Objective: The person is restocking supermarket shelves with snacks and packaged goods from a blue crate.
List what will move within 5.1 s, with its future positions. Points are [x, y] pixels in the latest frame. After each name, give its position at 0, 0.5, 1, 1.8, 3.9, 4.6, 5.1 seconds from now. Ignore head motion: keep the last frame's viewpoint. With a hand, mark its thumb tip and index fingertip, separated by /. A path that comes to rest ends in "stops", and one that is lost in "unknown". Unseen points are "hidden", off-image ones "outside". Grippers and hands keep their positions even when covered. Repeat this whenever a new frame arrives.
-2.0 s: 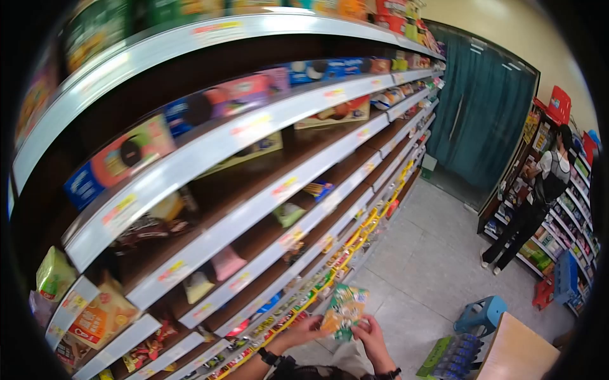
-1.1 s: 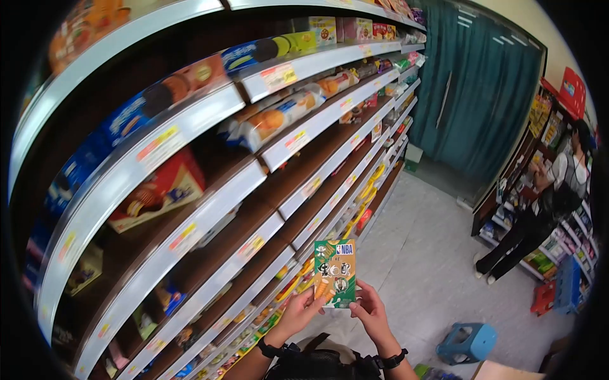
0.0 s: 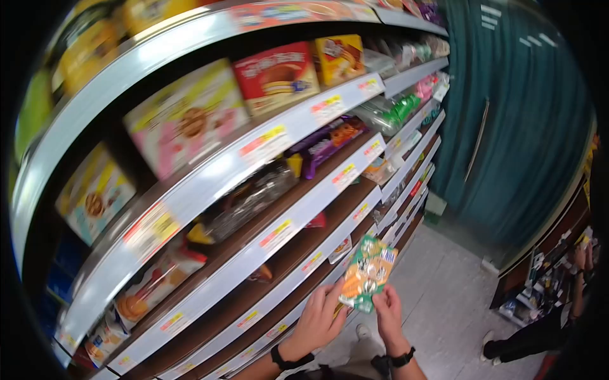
green NBA snack box: [367, 274] [374, 177] [360, 191] hidden hidden hidden hidden
left hand: [347, 311]/[340, 282] [384, 216]/[368, 187] [375, 216]/[355, 197] [354, 274]/[352, 265] unknown
right hand: [375, 295]/[377, 287] [382, 194]/[384, 185] [357, 188]/[359, 177] [370, 240]/[367, 235] unknown

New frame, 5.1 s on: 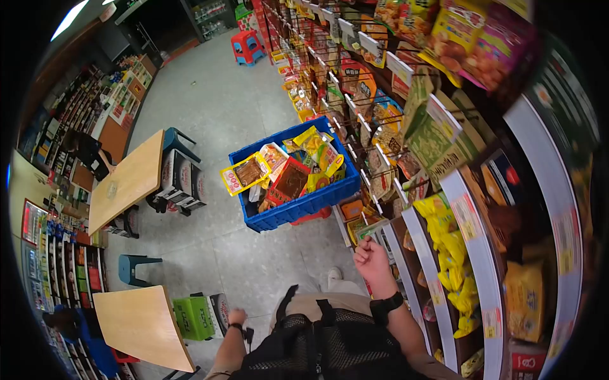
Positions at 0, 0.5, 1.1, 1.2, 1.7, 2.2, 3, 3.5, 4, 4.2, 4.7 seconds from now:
red packet with brown snack: [288, 181] [288, 181] [292, 174] [292, 175] [290, 151] [297, 153] [297, 153] [297, 153] [297, 153] hidden hidden
gold biscuit pack: hidden hidden hidden hidden [267, 169] [275, 178] [288, 139] [350, 225] outside outside outside
left hand: [247, 310]/[245, 311] [282, 162]/[281, 165] [278, 164]/[273, 165] [276, 172]/[273, 173] [275, 131]/[278, 140] [273, 180]/[275, 172] [283, 142]/[282, 139] [336, 210]/[344, 204] [391, 368]/[398, 362] outside outside
right hand: [365, 242]/[368, 239] [353, 203]/[357, 201] [333, 200]/[335, 198] [329, 199]/[331, 198] [320, 200]/[324, 198] [324, 212]/[327, 210] [287, 162]/[309, 154] [337, 240]/[359, 243] outside outside outside

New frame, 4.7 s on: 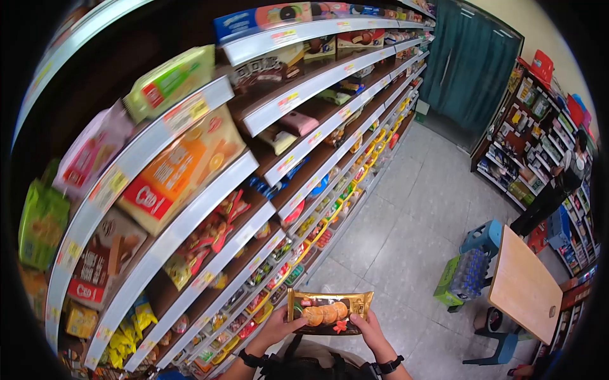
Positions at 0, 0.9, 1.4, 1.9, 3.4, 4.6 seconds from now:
gold biscuit pack: [329, 313] [416, 142] [437, 98] [417, 62] hidden hidden
left hand: [306, 318]/[306, 304] [404, 146]/[396, 144] [430, 100]/[420, 94] [408, 64]/[405, 55] [438, 158]/[436, 160] [378, 377]/[375, 372]
right hand: [352, 313]/[347, 304] [427, 151]/[426, 149] [446, 112]/[443, 107] [424, 68]/[421, 62] [417, 109]/[418, 109] [281, 336]/[275, 337]

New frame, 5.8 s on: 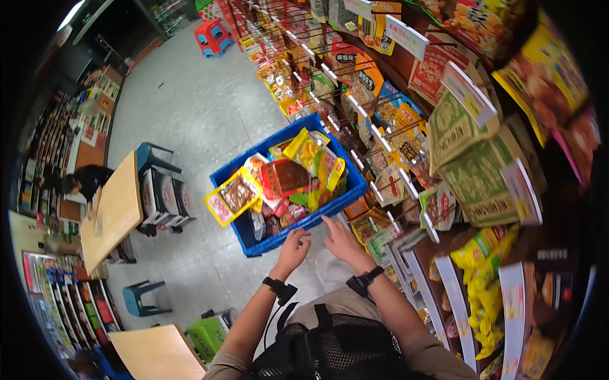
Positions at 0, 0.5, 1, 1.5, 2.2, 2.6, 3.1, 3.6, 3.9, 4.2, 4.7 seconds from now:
yellow snack pouch with red lettering: [321, 195] [317, 164] [303, 190] [310, 241] outside outside outside outside outside outside outside
left hand: [310, 239]/[309, 233] [314, 196]/[315, 189] [294, 202]/[299, 209] [292, 252]/[303, 249] outside/[328, 378] outside outside outside outside outside [337, 378]/[335, 376]
right hand: [328, 238]/[327, 219] [313, 191]/[315, 185] [286, 210]/[289, 204] [285, 284]/[306, 280] outside outside outside outside outside outside outside

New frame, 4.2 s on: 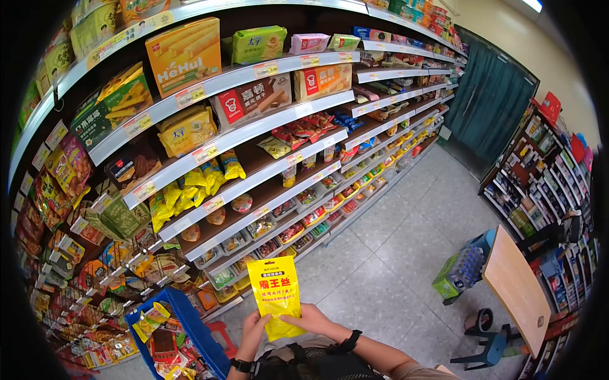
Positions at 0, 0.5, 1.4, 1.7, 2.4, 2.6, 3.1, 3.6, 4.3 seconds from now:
yellow snack pouch with red lettering: [276, 296] [278, 301] [277, 308] [278, 308] [297, 300] [332, 284] [416, 240] [448, 185] [433, 145]
left hand: [268, 316]/[272, 311] [267, 318]/[269, 320] [267, 325]/[263, 327] [268, 325]/[264, 326] [289, 320]/[289, 318] [332, 312]/[329, 306] [416, 260]/[408, 255] [445, 187]/[442, 190] [438, 150]/[433, 152]
right hand: [283, 318]/[282, 310] [285, 323]/[285, 315] [281, 326]/[282, 320] [283, 326]/[284, 320] [304, 319]/[302, 313] [341, 303]/[335, 299] [420, 257]/[412, 257] [447, 196]/[444, 197] [441, 157]/[437, 159]

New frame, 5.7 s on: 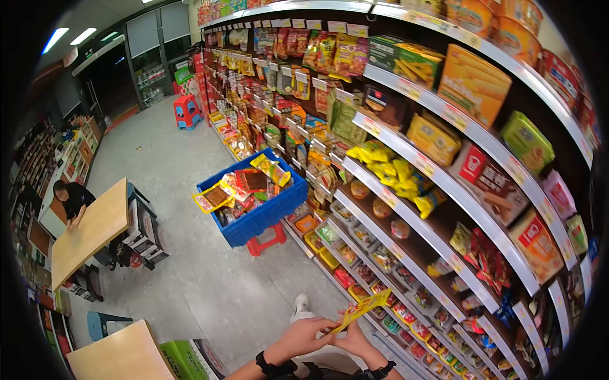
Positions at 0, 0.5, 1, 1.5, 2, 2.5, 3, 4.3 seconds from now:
yellow snack pouch with red lettering: [360, 312] [308, 189] [221, 165] [144, 147] [157, 135] [169, 101] [178, 90] [197, 68]
left hand: [333, 334]/[337, 323] [284, 198]/[288, 196] [211, 176]/[211, 177] [140, 157]/[142, 159] [151, 142]/[151, 143] [164, 106]/[165, 108] [172, 93]/[173, 94] [193, 69]/[195, 70]
right hand: [325, 338]/[354, 303] [279, 219]/[281, 205] [221, 172]/[220, 172] [144, 148]/[147, 151] [156, 136]/[158, 138] [166, 102]/[168, 105] [172, 91]/[173, 95] [195, 67]/[200, 67]

